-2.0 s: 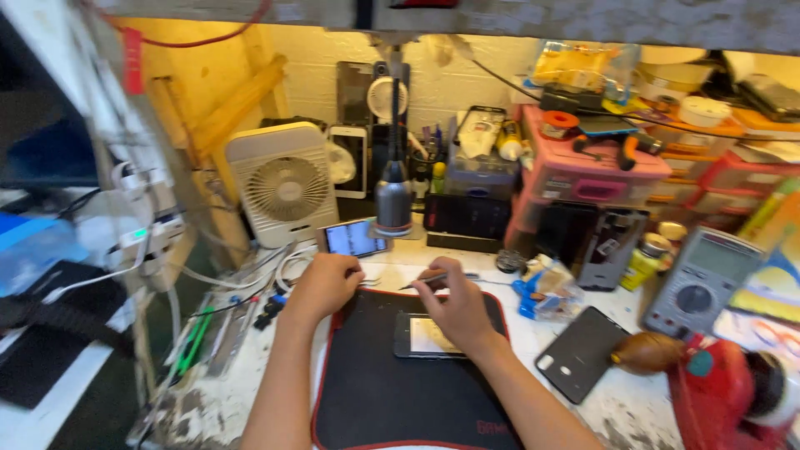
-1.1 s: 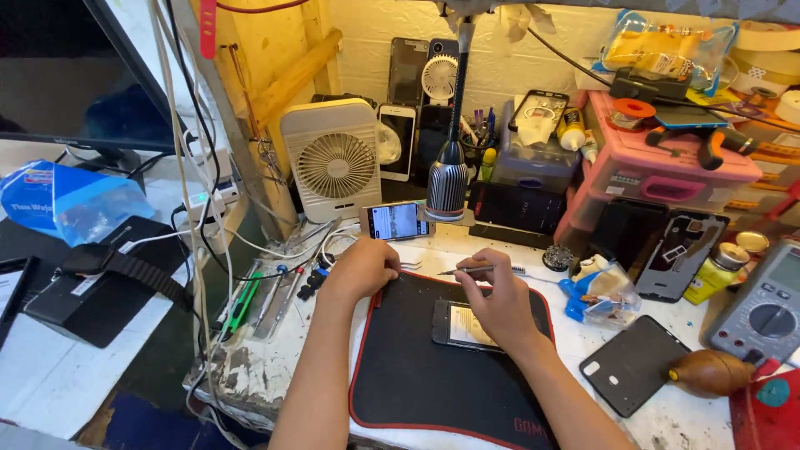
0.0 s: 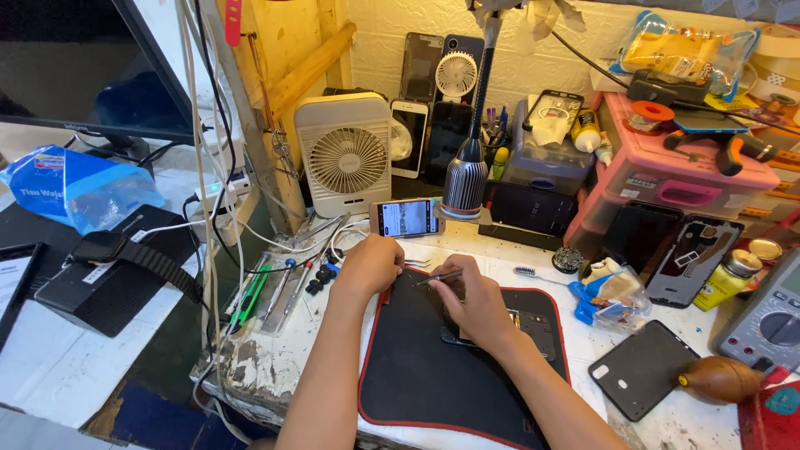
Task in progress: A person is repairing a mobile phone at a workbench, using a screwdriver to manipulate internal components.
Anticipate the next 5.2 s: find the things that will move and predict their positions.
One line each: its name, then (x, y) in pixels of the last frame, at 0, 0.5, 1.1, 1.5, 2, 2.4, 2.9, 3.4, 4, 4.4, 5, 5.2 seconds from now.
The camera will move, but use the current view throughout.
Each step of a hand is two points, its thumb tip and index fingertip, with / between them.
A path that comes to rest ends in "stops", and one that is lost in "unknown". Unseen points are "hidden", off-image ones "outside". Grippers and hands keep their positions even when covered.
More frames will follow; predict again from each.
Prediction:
thin silver precision screwdriver: (441, 276) (486, 264) (498, 257) (516, 254) (515, 250) (517, 251) (533, 251) (461, 295) (457, 294) stops
left hand: (399, 269)/(402, 272) (448, 259)/(451, 258) (456, 255)/(458, 250) (469, 248)/(468, 244) (469, 249)/(469, 242) (474, 253)/(474, 244) (430, 253)/(454, 227) (432, 255)/(446, 253) (433, 254)/(446, 254) (432, 251)/(444, 251) (425, 249)/(439, 248) (421, 250)/(433, 252)
right hand: (437, 283)/(447, 268) (478, 270)/(498, 254) (491, 261)/(520, 247) (514, 245)/(544, 240) (512, 244)/(541, 238) (512, 245)/(539, 237) (525, 243)/(566, 222) (451, 305)/(453, 269) (449, 308)/(447, 270) stops

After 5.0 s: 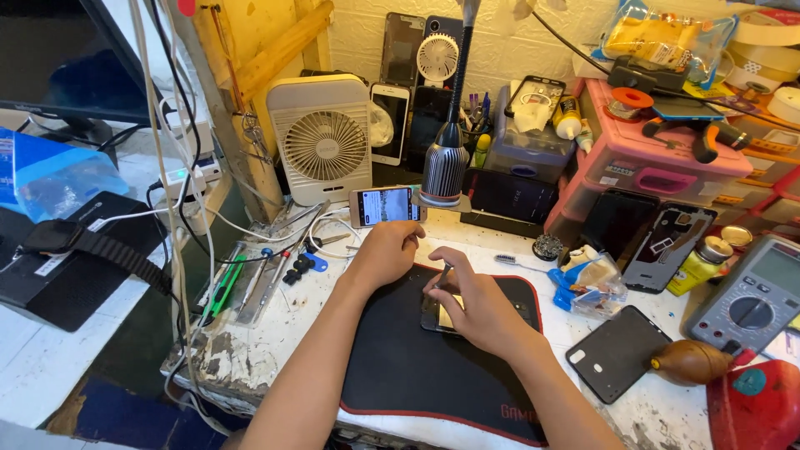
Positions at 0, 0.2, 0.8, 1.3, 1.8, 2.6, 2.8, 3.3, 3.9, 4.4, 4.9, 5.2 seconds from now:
thin silver precision screwdriver: (441, 278) (439, 280) (434, 262) (461, 254) (472, 253) (473, 250) (473, 251) (474, 253) (479, 253) (462, 265) (453, 258) (452, 254)
left hand: (407, 238)/(422, 238) (404, 240)/(416, 242) (405, 241)/(415, 244) (421, 256)/(431, 249) (435, 264)/(444, 261) (436, 261)/(445, 257) (436, 261)/(445, 257) (443, 265)/(447, 260) (446, 270)/(449, 255) (418, 245)/(423, 240) stops
right hand: (433, 295)/(430, 258) (433, 296)/(427, 263) (433, 271)/(437, 248) (457, 258)/(474, 236) (461, 258)/(480, 235) (465, 256)/(485, 233) (464, 256)/(486, 232) (467, 254)/(492, 232) (469, 253)/(492, 229) (450, 271)/(456, 241) (446, 273)/(442, 241) (444, 270)/(439, 235)

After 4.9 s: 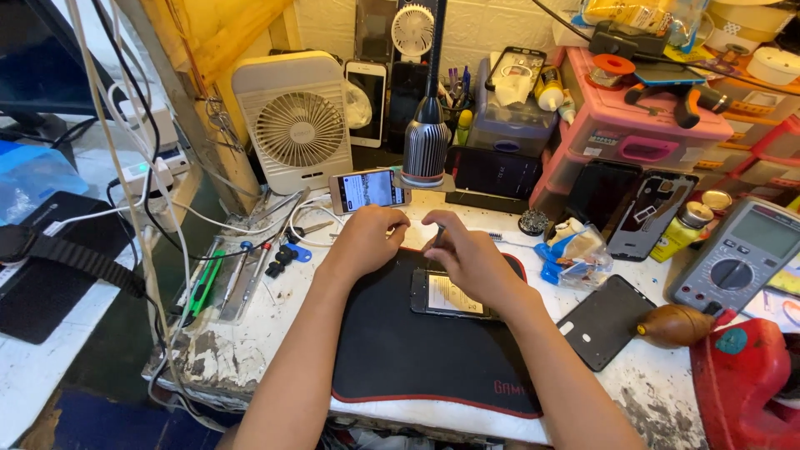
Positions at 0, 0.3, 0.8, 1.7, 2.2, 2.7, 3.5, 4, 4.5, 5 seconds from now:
thin silver precision screwdriver: (438, 240) (436, 236) (439, 240) (431, 245) (444, 240) (451, 239) (483, 216) (480, 223) (441, 245) (415, 247)
left hand: (404, 228)/(408, 225) (403, 227)/(407, 223) (406, 230)/(410, 228) (415, 255)/(423, 257) (416, 254)/(424, 256) (421, 258)/(426, 253) (434, 228)/(437, 225) (423, 241)/(437, 220) (388, 226)/(408, 221) (389, 225)/(403, 221)
right hand: (431, 256)/(426, 223) (429, 253)/(423, 218) (422, 251)/(430, 220) (426, 255)/(426, 226) (435, 246)/(438, 218) (441, 245)/(447, 217) (477, 218)/(513, 193) (466, 222)/(503, 196) (428, 256)/(433, 222) (417, 259)/(414, 228)

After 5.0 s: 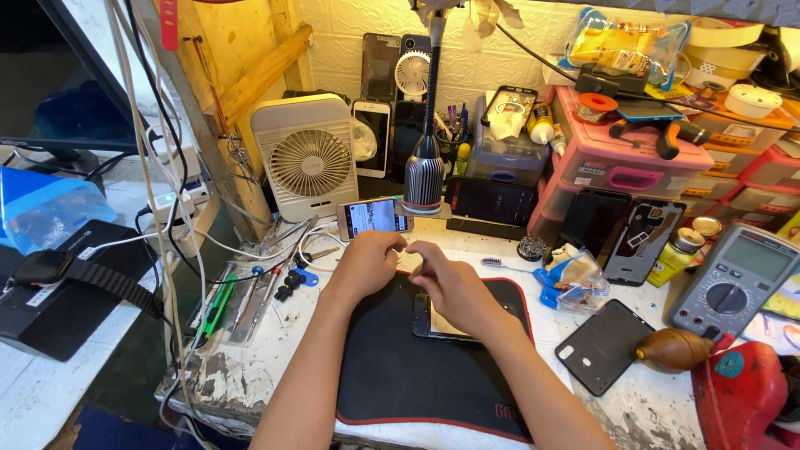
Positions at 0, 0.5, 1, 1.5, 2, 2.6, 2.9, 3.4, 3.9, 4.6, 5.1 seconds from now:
thin silver precision screwdriver: (416, 269) (427, 268) (435, 267) (423, 262) (427, 257) (457, 246) (470, 237) (456, 248) (462, 247) (459, 250) (455, 251)
left hand: (392, 248)/(405, 245) (403, 274)/(410, 272) (389, 265)/(395, 264) (382, 257)/(384, 266) (375, 257)/(378, 263) (420, 257)/(420, 255) (428, 249)/(430, 247) (418, 263)/(419, 264) stops
right hand: (418, 281)/(414, 251) (419, 276)/(423, 247) (426, 279)/(430, 254) (414, 272)/(420, 252) (421, 263)/(433, 244) (448, 249)/(474, 229) (461, 238)/(487, 225) (447, 243)/(467, 234) (454, 241)/(465, 233) (450, 247)/(470, 236) (449, 256)/(467, 236)

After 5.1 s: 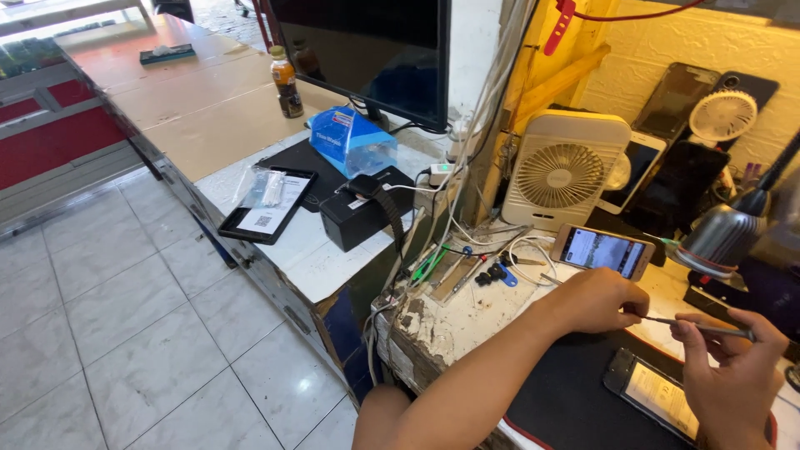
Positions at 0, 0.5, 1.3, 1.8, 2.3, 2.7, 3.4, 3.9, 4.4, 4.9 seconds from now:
thin silver precision screwdriver: (700, 326) (717, 335) (654, 354) (647, 351) (648, 350) (651, 345) (648, 349) (651, 351) (670, 337) (645, 319)
left hand: (634, 317)/(637, 321) (631, 312)/(661, 307) (619, 300)/(635, 302) (622, 299)/(635, 301) (620, 299)/(631, 305) (622, 314)/(643, 326) (615, 321)/(643, 336) (613, 322)/(643, 338) (585, 284)/(600, 293) (594, 297)/(607, 303)
right hand: (689, 327)/(732, 317) (696, 325)/(750, 312) (634, 351)/(652, 329) (626, 361)/(640, 325) (613, 355)/(640, 328) (618, 359)/(640, 332) (626, 364)/(647, 335) (634, 368)/(650, 336) (644, 341)/(676, 328) (634, 326)/(659, 319)

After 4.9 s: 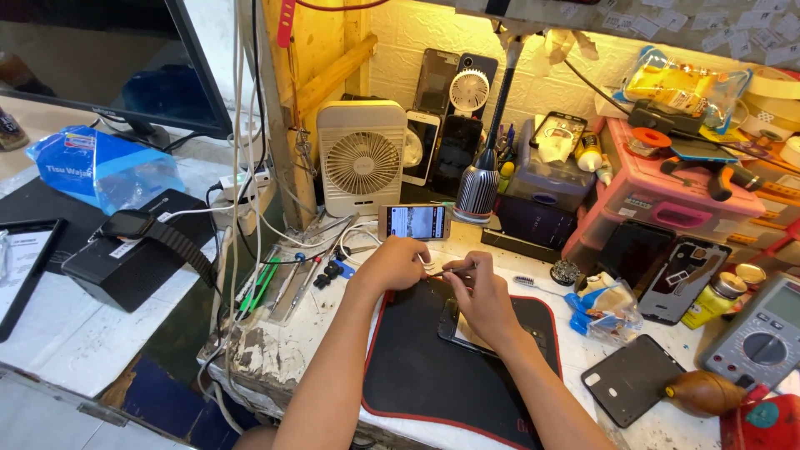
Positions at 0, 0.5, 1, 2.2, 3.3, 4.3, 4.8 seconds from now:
thin silver precision screwdriver: (452, 270) (471, 266) (489, 262) (491, 261) (475, 271) (463, 283) (461, 280)
left hand: (414, 265)/(426, 266) (424, 269)/(435, 266) (447, 267)/(453, 265) (457, 275)/(455, 273) (462, 283)/(460, 278) (440, 265)/(442, 265) (440, 266)/(441, 268)
right hand: (447, 279)/(461, 266) (467, 272)/(484, 264) (483, 266)/(507, 259) (486, 267)/(507, 252) (479, 278)/(480, 247) (458, 294)/(456, 259) (449, 288)/(456, 262)

